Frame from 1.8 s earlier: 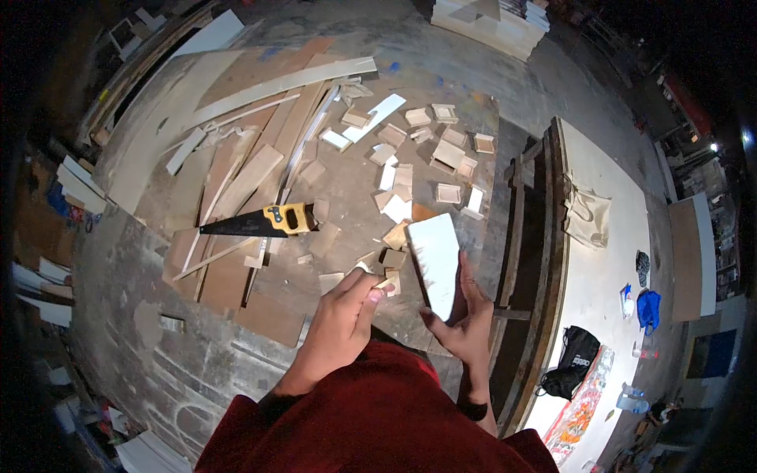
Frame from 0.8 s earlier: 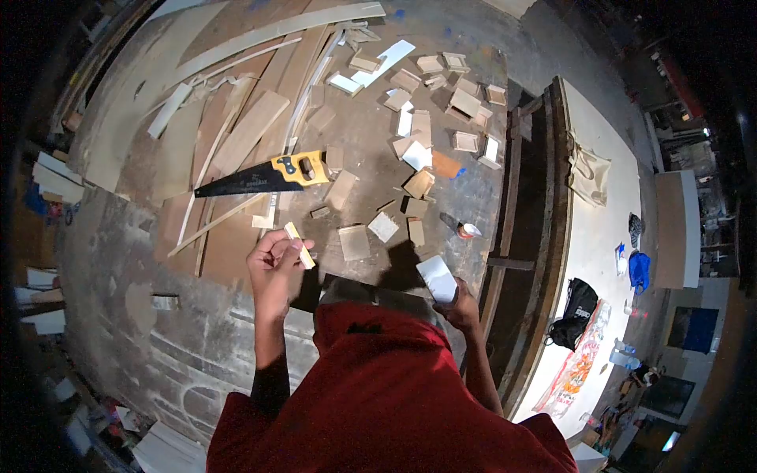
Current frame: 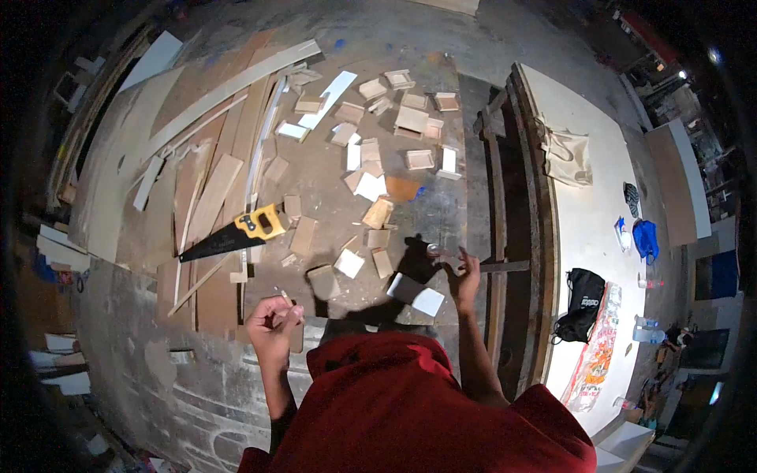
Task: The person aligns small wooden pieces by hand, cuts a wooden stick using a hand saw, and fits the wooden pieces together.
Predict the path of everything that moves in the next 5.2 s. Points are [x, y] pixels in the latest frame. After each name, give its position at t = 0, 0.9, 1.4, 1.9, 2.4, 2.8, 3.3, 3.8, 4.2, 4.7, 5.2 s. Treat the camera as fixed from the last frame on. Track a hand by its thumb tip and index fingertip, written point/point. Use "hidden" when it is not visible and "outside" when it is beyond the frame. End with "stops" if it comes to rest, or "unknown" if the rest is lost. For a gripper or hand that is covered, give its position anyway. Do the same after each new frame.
small narrow wooden block: [289, 304] [360, 292] [393, 279] [445, 298] [472, 290] [477, 286] [467, 294] [456, 287] [451, 277] [459, 268] [458, 270]
flat wooden glue spreader: [439, 252] [441, 250] [468, 229] [472, 252] [479, 252] [478, 250] [463, 259] [466, 258] [468, 243] [473, 218] [471, 235]
left hand: [298, 309]/[289, 306] [362, 296]/[351, 290] [393, 281]/[384, 258] [442, 301]/[443, 276] [469, 287]/[475, 268] [472, 286]/[478, 263] [454, 297]/[462, 276] [440, 292]/[448, 285] [437, 281]/[446, 274] [446, 271]/[453, 262] [440, 268]/[449, 265]
right hand: [449, 264]/[464, 249] [455, 247]/[455, 245] [512, 230]/[503, 232] [528, 265]/[527, 258] [536, 259]/[535, 254] [534, 255]/[533, 247] [518, 262]/[514, 254] [520, 261]/[514, 250] [515, 249]/[512, 233] [522, 236]/[519, 221] [516, 256]/[521, 254]

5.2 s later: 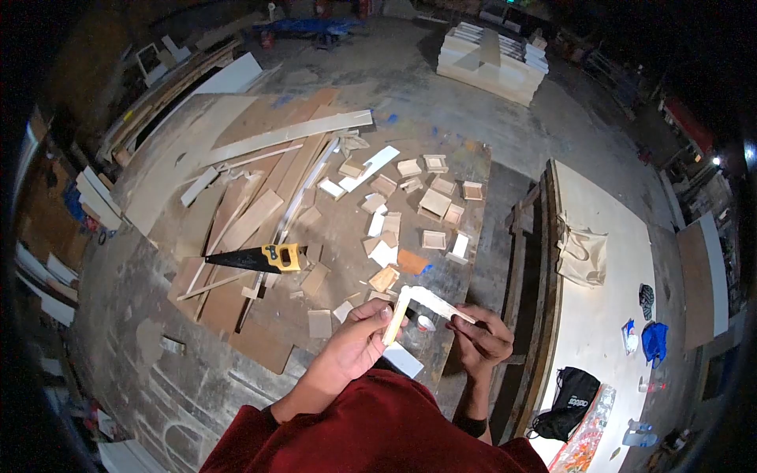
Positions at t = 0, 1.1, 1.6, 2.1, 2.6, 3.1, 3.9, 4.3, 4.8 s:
small narrow wooden block: [397, 316] [392, 338] [412, 353] [434, 356] [429, 351] [410, 348] [411, 344] [410, 334] [419, 348]
flat wooden glue spreader: [439, 304] [425, 328] [444, 328] [460, 337] [448, 347] [435, 352] [454, 354] stops
left hand: [384, 310]/[392, 310] [378, 335]/[389, 334] [401, 355]/[410, 344] [421, 362]/[429, 346] [427, 360]/[421, 341] [418, 359]/[407, 344] [407, 353]/[403, 339] [400, 343]/[402, 329] [403, 353]/[420, 338]
right hand: [455, 320]/[456, 317] [441, 340]/[444, 334] [457, 340]/[460, 336] [476, 346]/[479, 340] [472, 365]/[475, 361] [464, 373]/[465, 369] [465, 373]/[471, 373] [467, 369]/[474, 370] [472, 364]/[478, 361]

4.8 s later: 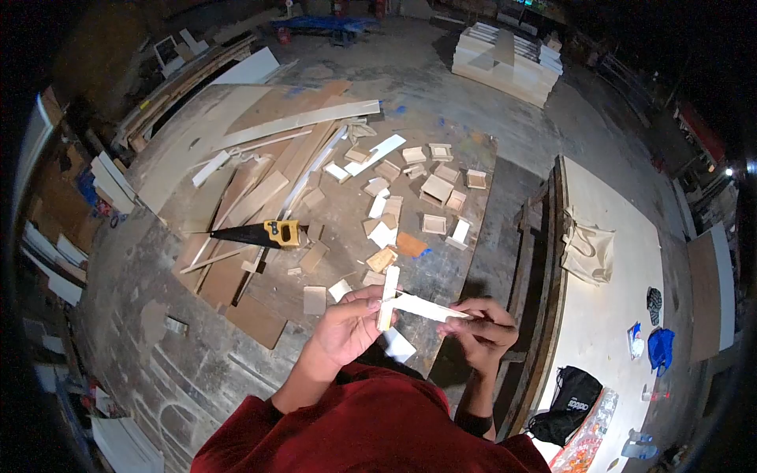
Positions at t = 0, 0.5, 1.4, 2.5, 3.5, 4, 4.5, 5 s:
flat wooden glue spreader: [428, 309] [436, 298] [411, 321] [420, 326] [425, 315] [422, 323] [427, 321] [435, 291]
left hand: [370, 302]/[390, 287] [375, 311]/[395, 296] [366, 307]/[377, 286] [385, 315]/[393, 296] [389, 316]/[396, 295] [386, 315]/[392, 297] [386, 308]/[394, 291] [387, 306]/[404, 293]
right hand: [446, 324]/[451, 319] [455, 314]/[459, 308] [436, 312]/[432, 307] [442, 310]/[436, 309] [446, 300]/[440, 299] [442, 303]/[437, 304] [449, 304]/[444, 304] [453, 303]/[461, 298]

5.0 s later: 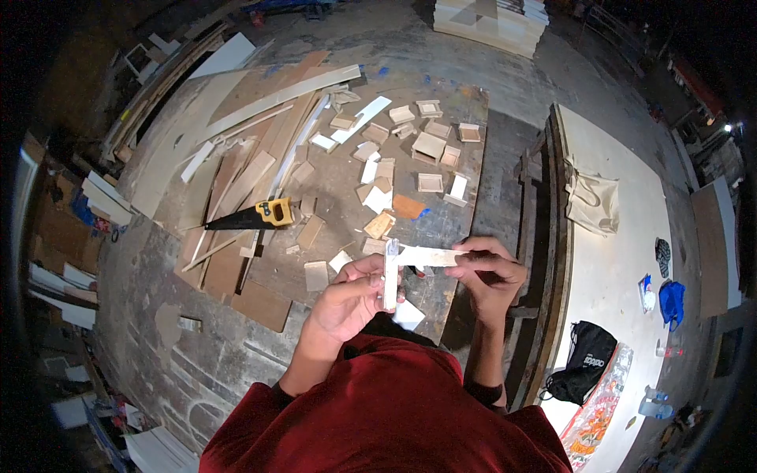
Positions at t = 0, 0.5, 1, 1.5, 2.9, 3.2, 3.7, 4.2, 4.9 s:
small narrow wooden block: [390, 274] [393, 277] [392, 273] [392, 268] [396, 269] [391, 267] [400, 273] [401, 274] [321, 264]
flat wooden glue spreader: [428, 257] [430, 248] [426, 249] [430, 252] [440, 252] [447, 259] [437, 264] [430, 255] [451, 266]
left hand: [376, 278]/[394, 262] [378, 280]/[400, 265] [378, 275]/[394, 263] [375, 273]/[387, 260] [380, 278]/[388, 260] [376, 278]/[384, 260] [383, 282]/[392, 265] [384, 286]/[393, 270] [314, 275]/[316, 263]
right hand: [450, 268]/[458, 261] [451, 262]/[459, 253] [450, 261]/[454, 250] [454, 263]/[460, 254] [472, 265]/[476, 259] [473, 267]/[473, 265] [465, 268]/[464, 270] [456, 262]/[455, 264] [470, 266]/[470, 264]

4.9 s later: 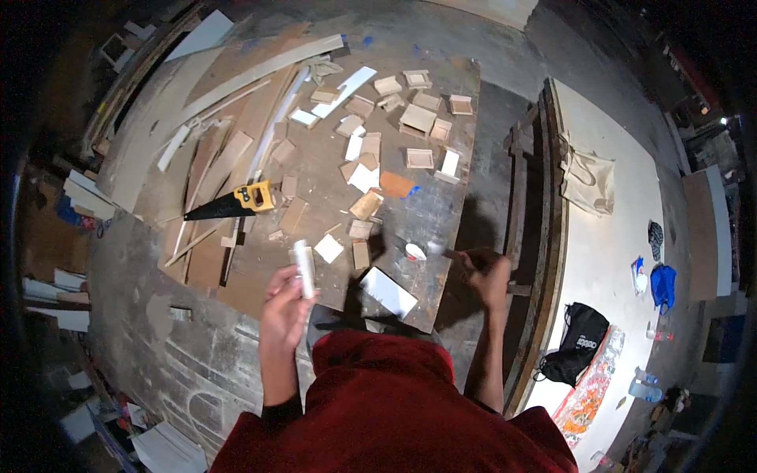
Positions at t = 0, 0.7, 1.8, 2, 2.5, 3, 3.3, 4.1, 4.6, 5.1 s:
small narrow wooden block: [304, 268] [211, 269] [191, 259] [195, 258] [211, 232] [222, 230] [221, 229] [222, 224] [225, 236] [223, 240]
flat wooden glue spreader: [445, 251] [423, 254] [420, 255] [420, 255] [420, 255] [420, 255] [420, 255] hidden hidden hidden
square plywood panel: [299, 257] [299, 257] [296, 256] [284, 252] [253, 245] [262, 242] [260, 240] [253, 233] [249, 239] [259, 248]
left hand: [296, 282]/[298, 267] [204, 275]/[205, 267] [187, 267]/[188, 259] [191, 266]/[190, 257] [210, 248]/[207, 233] [222, 245]/[218, 228] [222, 243]/[218, 228] [207, 222]/[205, 210] [223, 228]/[230, 227] [227, 240]/[226, 231]
right hand: [467, 256]/[467, 254] [415, 250]/[423, 244] [289, 269]/[305, 249] [277, 271]/[297, 246] [245, 273]/[244, 215] [255, 273]/[258, 208] [253, 273]/[259, 209] [248, 264]/[248, 203] [246, 271]/[238, 208] [244, 262]/[246, 210]

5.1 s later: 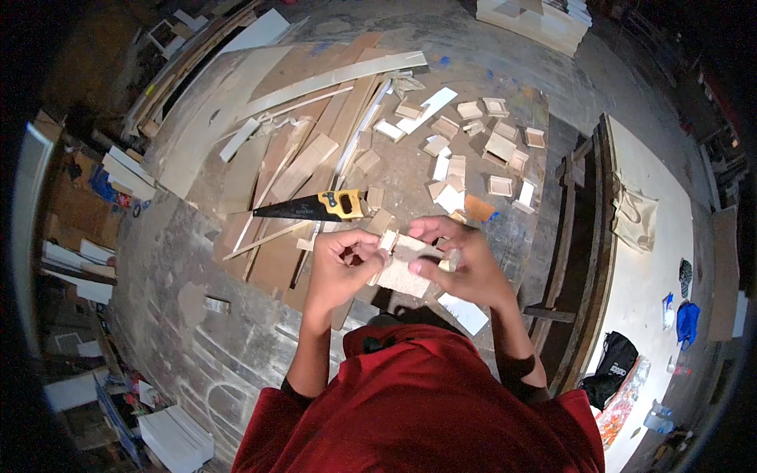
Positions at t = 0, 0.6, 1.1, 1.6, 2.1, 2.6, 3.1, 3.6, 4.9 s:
small narrow wooden block: [383, 254] [408, 263] [411, 262] [411, 261] [406, 261] [408, 264] [397, 264] [402, 269] [254, 276]
square plywood panel: [408, 265] [412, 259] [411, 257] [411, 256] [406, 257] [407, 259] [399, 257] [401, 261] [258, 282]
left hand: [384, 255]/[382, 246] [399, 277]/[393, 258] [395, 275]/[389, 256] [396, 274]/[389, 254] [400, 270]/[386, 251] [396, 272]/[387, 254] [397, 268]/[386, 251] [393, 276]/[379, 258] [255, 278]/[252, 268]
right hand: [412, 279]/[417, 229] [426, 262]/[423, 241] [428, 260]/[427, 240] [426, 262]/[425, 242] [423, 262]/[425, 238] [423, 265]/[426, 239] [423, 261]/[422, 252] [415, 268]/[422, 243] [409, 236]/[410, 233]

